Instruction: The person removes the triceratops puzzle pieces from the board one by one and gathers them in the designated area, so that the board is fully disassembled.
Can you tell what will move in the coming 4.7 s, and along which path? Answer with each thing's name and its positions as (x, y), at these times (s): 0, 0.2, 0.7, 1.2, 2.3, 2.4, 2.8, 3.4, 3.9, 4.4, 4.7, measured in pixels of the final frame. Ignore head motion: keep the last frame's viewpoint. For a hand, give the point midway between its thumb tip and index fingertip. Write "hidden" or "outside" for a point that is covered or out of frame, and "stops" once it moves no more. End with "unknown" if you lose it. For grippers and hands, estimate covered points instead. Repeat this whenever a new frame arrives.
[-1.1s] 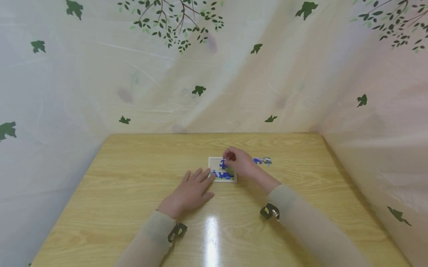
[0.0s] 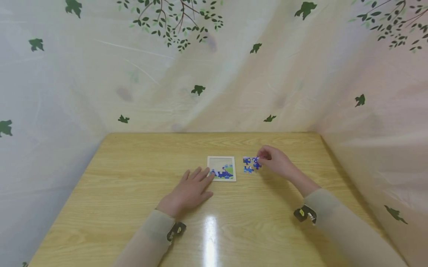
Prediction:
right hand: (258, 159) (261, 160) (261, 165) (260, 166) (259, 167) (259, 166) (248, 162) (230, 166) stops

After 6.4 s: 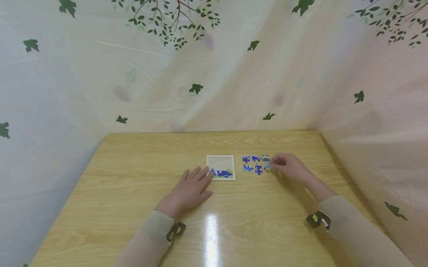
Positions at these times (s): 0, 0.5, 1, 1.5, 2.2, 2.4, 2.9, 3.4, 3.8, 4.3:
right hand: (270, 165) (269, 166) (269, 167) (268, 165) (240, 165) (230, 171) (226, 173) (222, 167) (214, 166) (214, 168)

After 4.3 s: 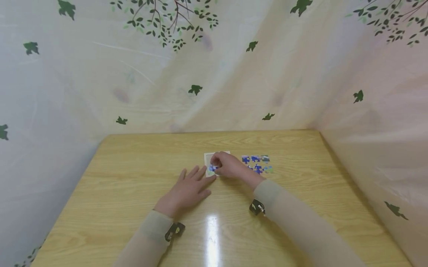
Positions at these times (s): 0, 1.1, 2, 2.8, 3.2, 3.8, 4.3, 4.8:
blue puzzle piece with green corner: (213, 168) (232, 160) (249, 179) stops
right hand: (214, 169) (233, 158) (251, 175) (249, 176) (250, 170) (226, 164) (221, 167) (221, 169)

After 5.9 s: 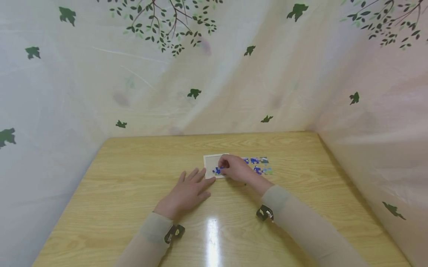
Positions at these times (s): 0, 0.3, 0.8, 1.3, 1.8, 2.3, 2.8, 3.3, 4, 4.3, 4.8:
wide dark blue puzzle piece: (218, 171) (218, 166) (228, 165) (240, 167) (248, 168) (254, 171) (257, 173) (259, 180) (259, 183) stops
right hand: (220, 170) (221, 166) (231, 163) (244, 165) (251, 166) (256, 169) (260, 173) (262, 178) (262, 181) stops

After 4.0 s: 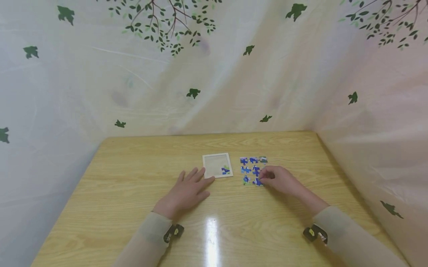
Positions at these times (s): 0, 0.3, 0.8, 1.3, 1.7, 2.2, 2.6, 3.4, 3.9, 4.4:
right hand: (260, 180) (260, 181) (260, 181) (261, 182) (261, 181) (260, 182) (260, 182) (244, 172) (232, 171) (227, 170)

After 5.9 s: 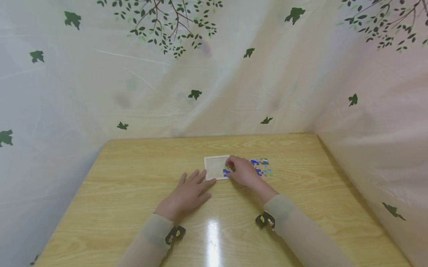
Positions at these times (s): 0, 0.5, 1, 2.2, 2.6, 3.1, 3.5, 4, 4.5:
blue and yellow-green corner puzzle piece: (227, 173) (227, 173) (233, 172) (264, 175) (272, 178) (273, 181) stops
right hand: (227, 171) (228, 169) (234, 167) (265, 170) (272, 173) (274, 178) stops

